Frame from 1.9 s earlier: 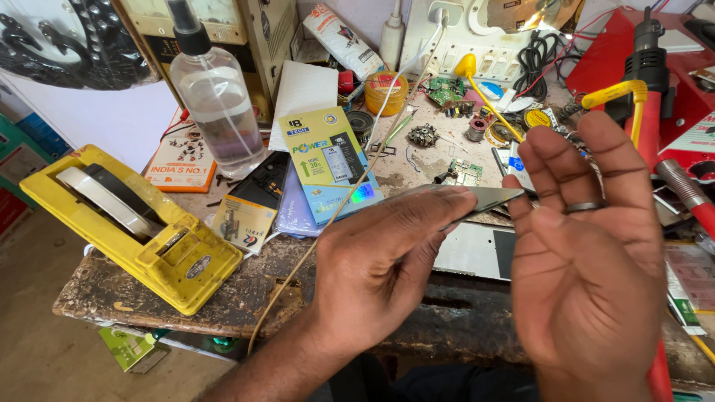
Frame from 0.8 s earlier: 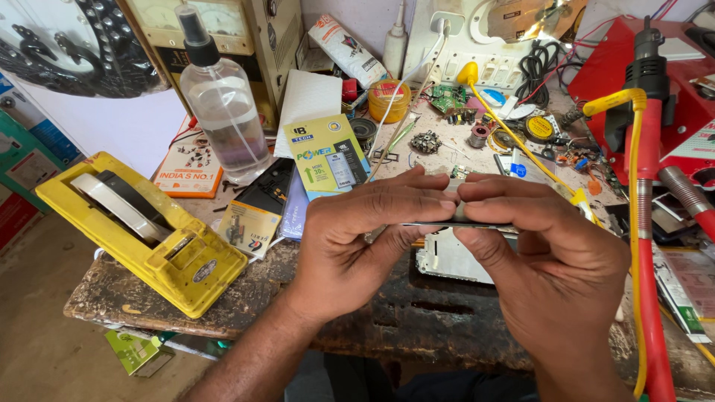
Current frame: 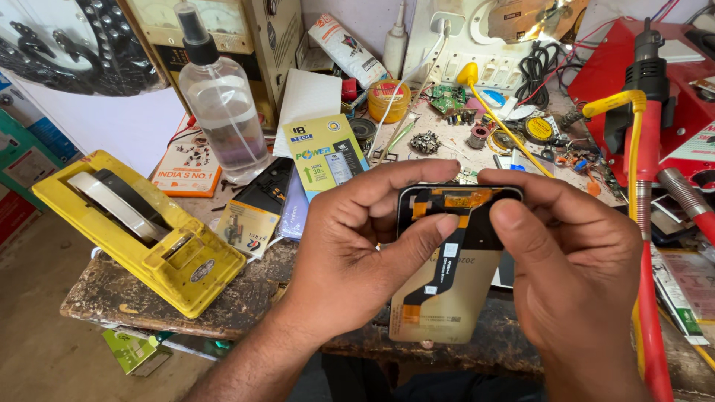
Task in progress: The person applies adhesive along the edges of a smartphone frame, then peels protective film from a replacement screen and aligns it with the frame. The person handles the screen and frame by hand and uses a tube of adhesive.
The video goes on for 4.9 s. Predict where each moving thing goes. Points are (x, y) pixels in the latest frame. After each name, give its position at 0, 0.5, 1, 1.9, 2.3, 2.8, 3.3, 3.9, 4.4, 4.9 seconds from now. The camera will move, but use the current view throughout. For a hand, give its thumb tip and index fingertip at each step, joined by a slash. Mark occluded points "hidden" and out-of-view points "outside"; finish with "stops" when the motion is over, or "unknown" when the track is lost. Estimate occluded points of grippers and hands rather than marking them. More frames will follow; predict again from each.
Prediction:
replacement phone screen with flex cable: (449, 264) (446, 279) (455, 288) (529, 302) (606, 178) (654, 205) (654, 207) outside outside (669, 251)
black and silver smartphone frame: (502, 269) (502, 269) (502, 269) (502, 269) (502, 269) (502, 269) (502, 269) (502, 269) (502, 269) (495, 228)
left hand: (449, 225)/(453, 167) (450, 232)/(447, 165) (439, 206)/(457, 206) (485, 284)/(495, 262) (596, 349)/(626, 266) (576, 323)/(587, 283) (574, 332)/(558, 301) (432, 324)/(411, 195) (459, 312)/(461, 199) (513, 272)/(463, 203)
right hand: (500, 209)/(496, 183) (488, 212)/(487, 192) (492, 226)/(492, 206) (537, 297)/(516, 272) (609, 258)/(576, 204) (652, 274)/(597, 209) (626, 279)/(611, 213) (695, 308)/outside (714, 329)/outside (681, 323)/(618, 245)

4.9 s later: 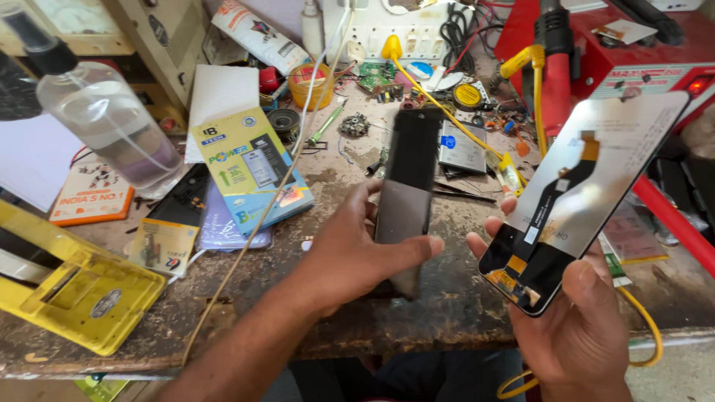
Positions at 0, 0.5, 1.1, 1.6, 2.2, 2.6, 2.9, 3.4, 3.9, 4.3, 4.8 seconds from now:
replacement phone screen with flex cable: (579, 195) (590, 187) (574, 182) (630, 223) (496, 116) (470, 137) (466, 139) (453, 149) (449, 147) (452, 145) (454, 142)
black and silver smartphone frame: (406, 201) (410, 230) (377, 198) (400, 256) (357, 99) (328, 80) (338, 79) (364, 80) (383, 85) (393, 92) (403, 116)
left hand: (440, 240)/(395, 178) (372, 205)/(398, 209) (319, 181)/(392, 164) (320, 239)/(453, 191) (320, 86)/(368, 75) (297, 70)/(337, 48) (314, 72)/(334, 35) (370, 90)/(357, 34) (387, 101)/(364, 41) (402, 115)/(376, 43) (413, 116)/(390, 52)
right hand: (589, 264)/(541, 196) (597, 255)/(550, 183) (547, 253)/(572, 186) (652, 233)/(607, 202) (475, 187)/(547, 116) (454, 209)/(534, 128) (451, 212)/(536, 127) (441, 218)/(528, 129) (441, 219)/(529, 128) (441, 216)/(529, 125) (444, 211)/(533, 120)

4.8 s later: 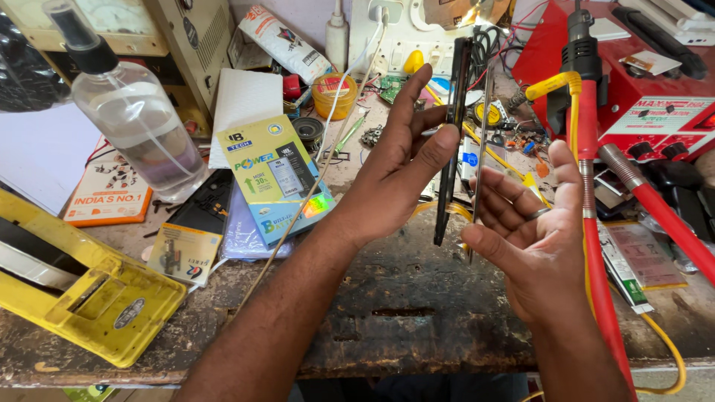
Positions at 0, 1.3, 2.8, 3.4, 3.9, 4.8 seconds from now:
replacement phone screen with flex cable: (480, 162) (477, 165) (447, 154) (431, 159) (413, 155) (424, 166)
black and silver smartphone frame: (451, 140) (455, 156) (420, 163) (417, 164) (409, 158) (419, 167)
left hand: (447, 136)/(422, 70) (451, 142)/(428, 91) (410, 142)/(435, 125) (393, 134)/(444, 132) (394, 116)/(436, 101) (430, 119)/(434, 94)
right hand: (469, 231)/(558, 145) (467, 228)/(550, 151) (433, 229)/(520, 153) (419, 227)/(510, 150) (487, 227)/(476, 206) (451, 231)/(446, 223)

